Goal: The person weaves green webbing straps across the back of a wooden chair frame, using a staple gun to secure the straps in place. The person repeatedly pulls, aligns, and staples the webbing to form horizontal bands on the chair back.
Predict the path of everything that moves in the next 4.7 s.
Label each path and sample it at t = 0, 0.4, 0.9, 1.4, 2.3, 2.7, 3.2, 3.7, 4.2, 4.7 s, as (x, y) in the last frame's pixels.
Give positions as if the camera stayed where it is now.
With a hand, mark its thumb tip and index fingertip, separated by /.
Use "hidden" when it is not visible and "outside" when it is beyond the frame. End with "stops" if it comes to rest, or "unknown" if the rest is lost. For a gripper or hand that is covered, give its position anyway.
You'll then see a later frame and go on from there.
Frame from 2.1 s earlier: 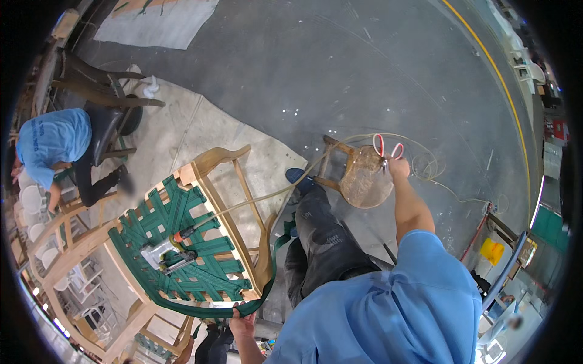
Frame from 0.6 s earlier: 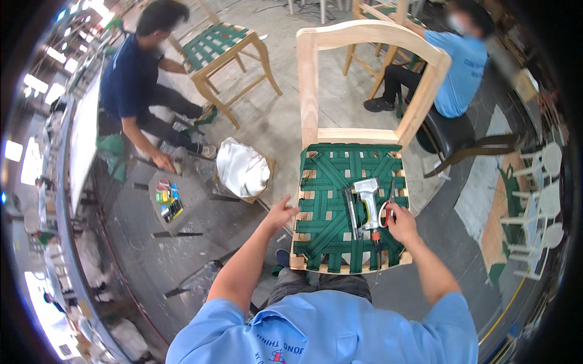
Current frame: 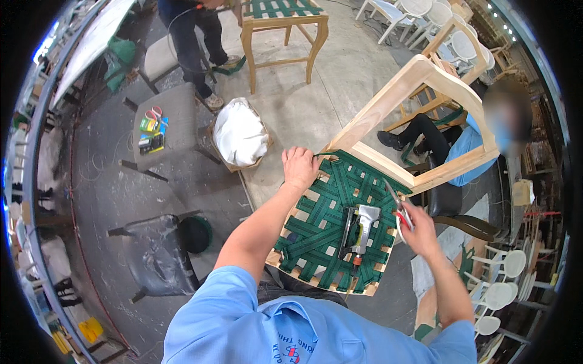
red and white handled scissors: (400, 211) (355, 148) (347, 147) (351, 158) (389, 247) stops
long green webbing strap: (319, 156) (282, 185) (283, 185) (319, 156) (287, 169) (365, 204) (397, 187) (418, 172) (466, 146) (466, 142)
left hand: (316, 155)/(311, 151) (322, 166)/(318, 167) (320, 166)/(320, 166) (309, 162)/(307, 160) (288, 170)/(293, 168) (366, 212)/(366, 204) (394, 189)/(392, 190) (419, 172)/(409, 169) (466, 149)/(455, 145) (466, 145)/(461, 138)
right hand: (404, 226)/(405, 203) (365, 154)/(364, 148) (358, 151)/(359, 148) (357, 162)/(352, 155) (368, 236)/(375, 230) (370, 218)/(369, 213) (408, 196)/(409, 194) (425, 180)/(426, 180) (472, 157)/(473, 160) (471, 153)/(471, 157)

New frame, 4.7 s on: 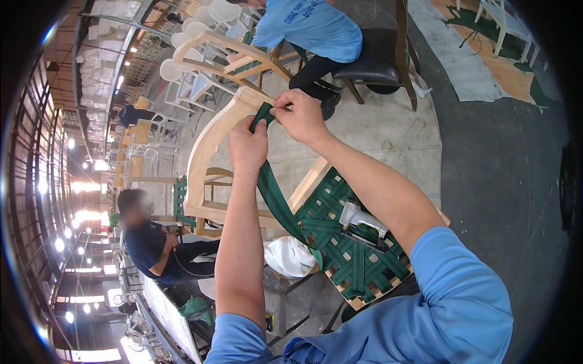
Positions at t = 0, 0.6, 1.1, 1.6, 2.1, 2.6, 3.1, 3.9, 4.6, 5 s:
silver pneumatic staple gun: (363, 226) (363, 226) (363, 226) (362, 221) (377, 214) (344, 116) (311, 112) (312, 107) (299, 102) (302, 102)
long green webbing strap: (261, 118) (265, 116) (261, 122) (264, 115) (262, 116) (270, 113) stops
left hand: (264, 118)/(263, 119) (267, 113)/(262, 113) (265, 114)/(260, 112) (269, 112)/(263, 110) (271, 110)/(262, 106) (275, 111)/(266, 107) (275, 111)/(267, 109) stops
right hand: (272, 110)/(278, 107) (272, 109)/(279, 107) (309, 130)/(315, 128) (365, 220)/(366, 205) (369, 217)/(376, 195) (355, 125)/(309, 107) (323, 121)/(279, 115) (327, 116)/(283, 110) (318, 111)/(269, 106) (322, 110)/(273, 106)

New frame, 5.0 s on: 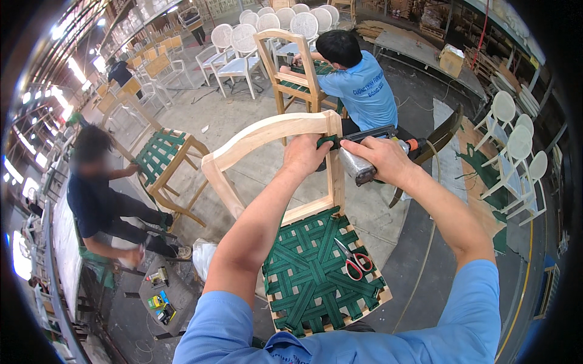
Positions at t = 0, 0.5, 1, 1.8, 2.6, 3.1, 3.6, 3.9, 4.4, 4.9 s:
silver pneumatic staple gun: (367, 156) (365, 156) (363, 155) (365, 160) (368, 220) (335, 285) stops
long green webbing strap: (326, 143) (326, 143) (326, 143) (327, 142) (298, 183) (245, 184) (229, 179) (227, 178) (273, 200) (269, 187)
left hand: (330, 144)/(325, 138) (329, 144)/(324, 138) (328, 143)/(325, 137) (328, 144)/(324, 136) (307, 197)/(309, 199) (234, 189)/(230, 194) (220, 180)/(218, 173) (216, 182)/(221, 173) (271, 212)/(277, 211) (267, 187)/(270, 200)
right hand: (367, 169)/(343, 143) (365, 169)/(341, 144) (368, 170)/(342, 144) (367, 173)/(342, 149) (365, 231)/(345, 210) (327, 283)/(322, 265) stops

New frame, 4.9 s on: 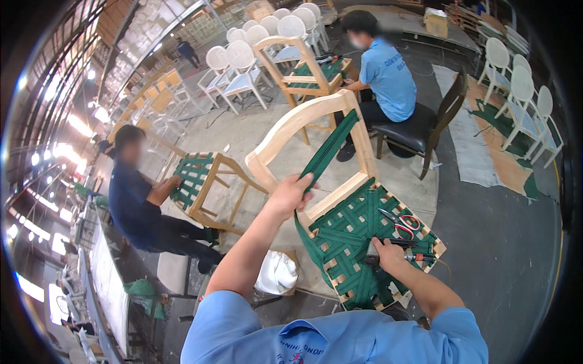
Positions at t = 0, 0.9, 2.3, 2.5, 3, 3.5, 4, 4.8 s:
silver pneumatic staple gun: (388, 252) (388, 251) (391, 251) (391, 250) (393, 249) (395, 248) (340, 195) (305, 188)
long green webbing strap: (311, 173) (268, 178) (264, 176) (264, 177) (268, 176) stops
left hand: (309, 173)/(314, 185) (262, 180)/(260, 174) (260, 181)/(260, 183) (260, 183)/(261, 179) (263, 184)/(263, 172) (265, 180)/(267, 170) stops
right hand: (381, 258)/(374, 239) (383, 255)/(375, 238) (384, 259)/(376, 236) (385, 259)/(376, 235) (386, 259)/(377, 235) (388, 256)/(379, 233) (339, 210)/(309, 189) (308, 199)/(275, 188)

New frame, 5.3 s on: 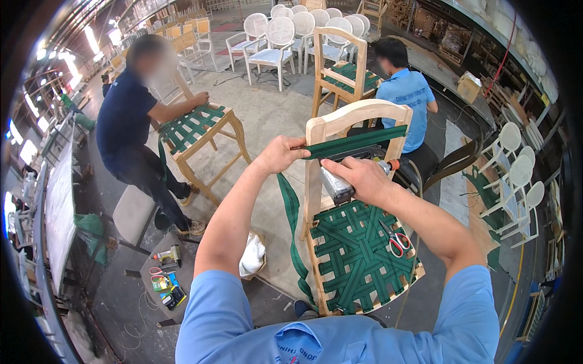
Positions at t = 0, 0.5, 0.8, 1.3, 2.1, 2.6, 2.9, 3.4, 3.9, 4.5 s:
silver pneumatic staple gun: (350, 175) (349, 172) (349, 170) (351, 169) (350, 168) (349, 174) (349, 172) (353, 176) (366, 265) (370, 265)
left hand: (309, 154)/(312, 144) (308, 154)/(312, 144) (308, 154)/(311, 143) (308, 154)/(311, 144) (307, 154)/(311, 142) (307, 154)/(310, 143) (307, 155)/(311, 144) (306, 155)/(309, 144) (304, 154)/(307, 141) (312, 153)/(299, 149)
right hand: (344, 186)/(323, 162) (343, 181)/(321, 158) (342, 179)/(322, 154) (347, 177)/(324, 152) (348, 178)/(326, 153) (347, 181)/(323, 161) (347, 183)/(323, 161) (351, 188)/(329, 166) (350, 262)/(348, 263) (389, 253)/(394, 242)

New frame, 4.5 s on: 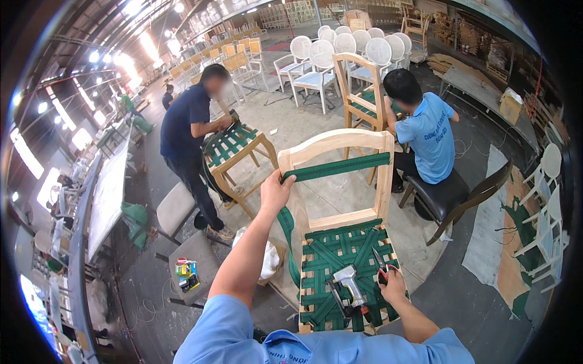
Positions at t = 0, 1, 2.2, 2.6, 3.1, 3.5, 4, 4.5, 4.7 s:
red and white handled scissors: (383, 268) (313, 145) (388, 261) (383, 272) (382, 264) stops
long green webbing strap: (289, 179) (288, 187) (246, 239) (297, 228) (363, 203) (371, 184) (374, 197) (373, 202) (372, 202)
left hand: (296, 178)/(287, 174) (289, 187)/(287, 181) (231, 224)/(241, 218) (298, 214)/(303, 222) (366, 205)/(362, 210) (373, 185)/(368, 191) (375, 201)/(372, 204) (373, 206)/(368, 209) (373, 205)/(368, 209)
right hand: (381, 284)/(388, 274) (324, 144)/(305, 139) (386, 270)/(391, 255) (376, 278)/(381, 268) (369, 206)/(368, 205) (378, 185)/(379, 184) (378, 199)/(381, 198) (378, 204)/(380, 203) (378, 203)/(379, 204)

